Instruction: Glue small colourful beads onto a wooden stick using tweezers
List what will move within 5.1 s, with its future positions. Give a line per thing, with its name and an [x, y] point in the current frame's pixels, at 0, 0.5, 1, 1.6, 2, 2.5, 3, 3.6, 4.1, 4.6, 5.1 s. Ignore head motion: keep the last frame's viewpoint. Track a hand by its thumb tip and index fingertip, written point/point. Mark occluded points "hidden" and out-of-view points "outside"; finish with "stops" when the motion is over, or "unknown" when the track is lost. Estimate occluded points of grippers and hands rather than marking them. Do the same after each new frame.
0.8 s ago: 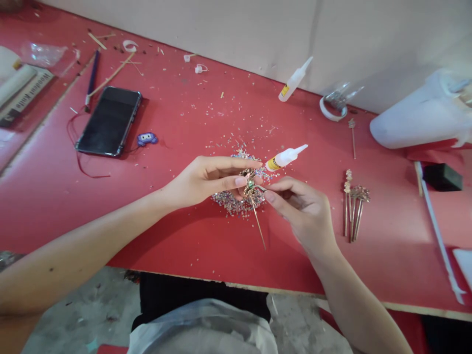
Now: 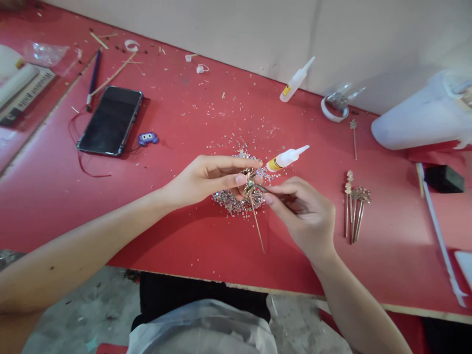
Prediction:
gold hair stick with ornate beaded head: [251, 201] [253, 199] [252, 192] [252, 193] [252, 194] [251, 197] [240, 202] [238, 207] stops
dark metal tweezers: [273, 194] [276, 194] [282, 198] [276, 204] [279, 204] [289, 198] [281, 199] [275, 203] [272, 202] [273, 202] [281, 202]
left hand: [249, 180]/[262, 166] [249, 175]/[261, 162] [248, 173]/[260, 160] [248, 173]/[261, 160] [248, 175]/[261, 162] [249, 176]/[261, 164] [250, 179]/[262, 175] [250, 182]/[260, 180] stops
right hand: [266, 196]/[266, 193] [269, 194]/[268, 191] [273, 195]/[273, 191] [268, 198]/[269, 199] [270, 197]/[270, 197] [280, 191]/[279, 192] [271, 193]/[269, 195] [265, 199]/[261, 199] [263, 199]/[259, 200] [264, 200]/[260, 201] [270, 202]/[270, 203]

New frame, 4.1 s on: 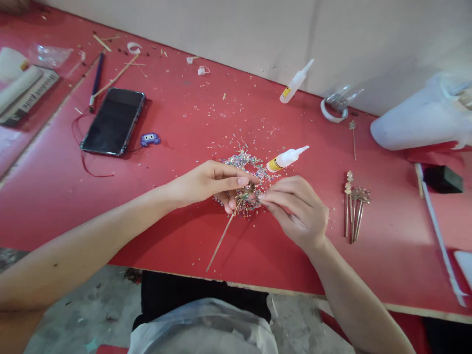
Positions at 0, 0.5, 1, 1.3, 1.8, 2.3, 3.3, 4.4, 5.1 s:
gold hair stick with ornate beaded head: [237, 206] [237, 206] [237, 205] [239, 201] [240, 201] [240, 203] [240, 202] [230, 184] [231, 181]
dark metal tweezers: [273, 202] [273, 202] [281, 202] [278, 195] [270, 198] [273, 198] [275, 200] [283, 180] [263, 188]
left hand: [253, 183]/[261, 181] [253, 184]/[261, 181] [250, 181]/[261, 179] [248, 179]/[259, 178] [248, 180]/[258, 178] [249, 180]/[259, 177] [249, 178]/[260, 176] [241, 169]/[246, 161] [238, 177]/[242, 149]
right hand: [264, 199]/[259, 200] [265, 200]/[261, 200] [271, 202]/[270, 203] [270, 196]/[270, 196] [261, 198]/[262, 199] [264, 199]/[263, 198] [267, 199]/[263, 198] [276, 183]/[276, 179] [257, 192]/[256, 190]

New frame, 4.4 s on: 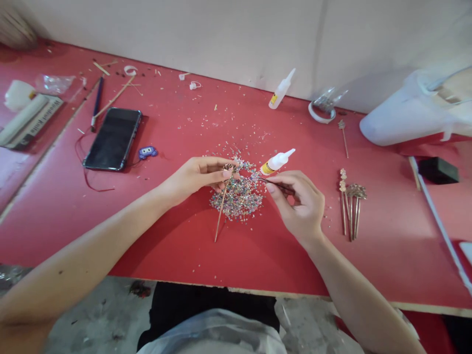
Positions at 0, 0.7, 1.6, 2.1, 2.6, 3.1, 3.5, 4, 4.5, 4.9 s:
gold hair stick with ornate beaded head: [225, 190] [226, 186] [231, 191] [229, 191] [229, 189] [229, 190] [231, 195] [231, 199] stops
dark metal tweezers: [274, 183] [257, 192] [269, 184] [266, 186] [267, 194] [267, 194] [270, 191] [265, 196] stops
left hand: [233, 174]/[239, 166] [232, 183]/[235, 156] [233, 189]/[241, 156] [230, 188]/[238, 156] [230, 186]/[239, 154] [230, 186]/[239, 155] [233, 192]/[244, 163] [234, 196]/[247, 175] stops
right hand: [268, 186]/[267, 182] [252, 196]/[251, 194] [261, 186]/[262, 184] [258, 187]/[257, 186] [259, 195]/[262, 198] [259, 196]/[263, 199] [262, 191]/[267, 195] [255, 196]/[258, 198] [254, 199]/[255, 200] [254, 199]/[255, 201]

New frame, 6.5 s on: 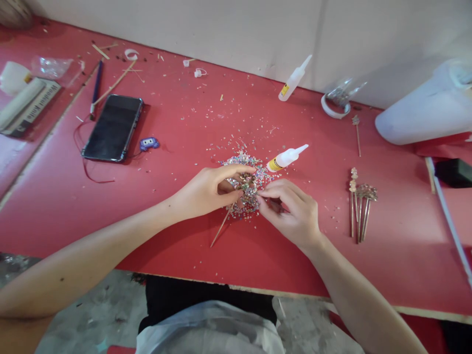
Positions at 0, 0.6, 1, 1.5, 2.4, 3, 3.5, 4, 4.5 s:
gold hair stick with ornate beaded head: [236, 198] [236, 198] [236, 198] [236, 198] [235, 194] [233, 192] [230, 189] [230, 192] [233, 195]
dark metal tweezers: [271, 199] [269, 199] [269, 199] [269, 197] [272, 192] [275, 189] [279, 184] [288, 187] [287, 187]
left hand: [238, 194]/[255, 174] [239, 194]/[253, 172] [238, 194]/[253, 172] [240, 194]/[254, 171] [240, 190]/[254, 167] [238, 187]/[250, 164] [236, 182]/[245, 159] [238, 186]/[246, 164] [240, 189]/[251, 168]
right hand: [262, 199]/[259, 200] [262, 200]/[259, 202] [261, 200]/[258, 202] [261, 196]/[261, 198] [260, 193]/[263, 195] [264, 191]/[266, 190] [267, 186]/[268, 186] [280, 191]/[283, 193] [274, 186]/[276, 189]

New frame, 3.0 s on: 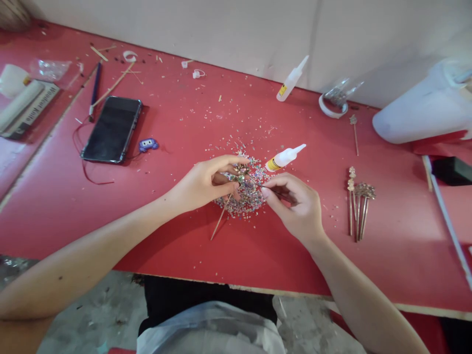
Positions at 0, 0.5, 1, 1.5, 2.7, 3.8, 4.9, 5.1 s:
gold hair stick with ornate beaded head: [232, 192] [229, 189] [229, 192] [232, 195] [236, 196] [238, 197] [232, 198] [232, 202]
dark metal tweezers: [274, 189] [278, 184] [287, 187] [285, 186] [271, 196] [270, 192] [273, 193] [270, 196]
left hand: [237, 187]/[249, 164] [235, 182]/[243, 159] [237, 185]/[245, 164] [239, 189]/[250, 168] [240, 196]/[254, 172] [242, 194]/[255, 170] [248, 188]/[249, 185] [250, 193]/[248, 195]
right hand: [263, 191]/[265, 190] [265, 186]/[266, 186] [278, 190]/[282, 192] [273, 186]/[275, 189] [261, 197]/[261, 198] [257, 191]/[261, 196] [264, 194]/[262, 191] [261, 199]/[257, 195]

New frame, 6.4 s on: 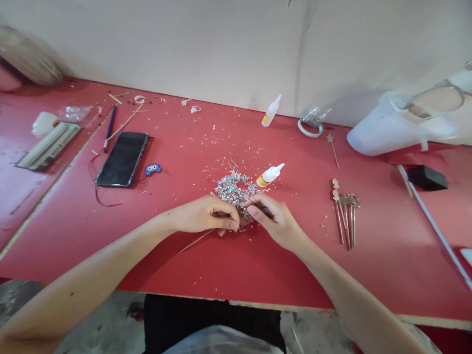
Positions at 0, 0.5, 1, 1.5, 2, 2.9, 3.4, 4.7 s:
gold hair stick with ornate beaded head: [220, 226] [219, 217] [224, 204] [239, 180] [221, 183] [213, 176] [213, 177] [222, 186]
dark metal tweezers: [260, 206] [262, 205] [262, 211] [269, 195] [255, 208] [258, 198] [259, 204] [257, 204]
left hand: [239, 226]/[235, 233] [234, 198]/[230, 204] [226, 187]/[220, 192] [221, 177]/[217, 166] [223, 175]/[226, 187] [218, 171]/[218, 184] [219, 173]/[219, 187] [228, 184]/[227, 198]
right hand: [248, 208]/[246, 210] [250, 206]/[255, 214] [248, 217]/[252, 222] [261, 199]/[265, 205] [249, 211]/[239, 215] [252, 199]/[242, 199] [251, 203]/[240, 203] [249, 207]/[241, 207]

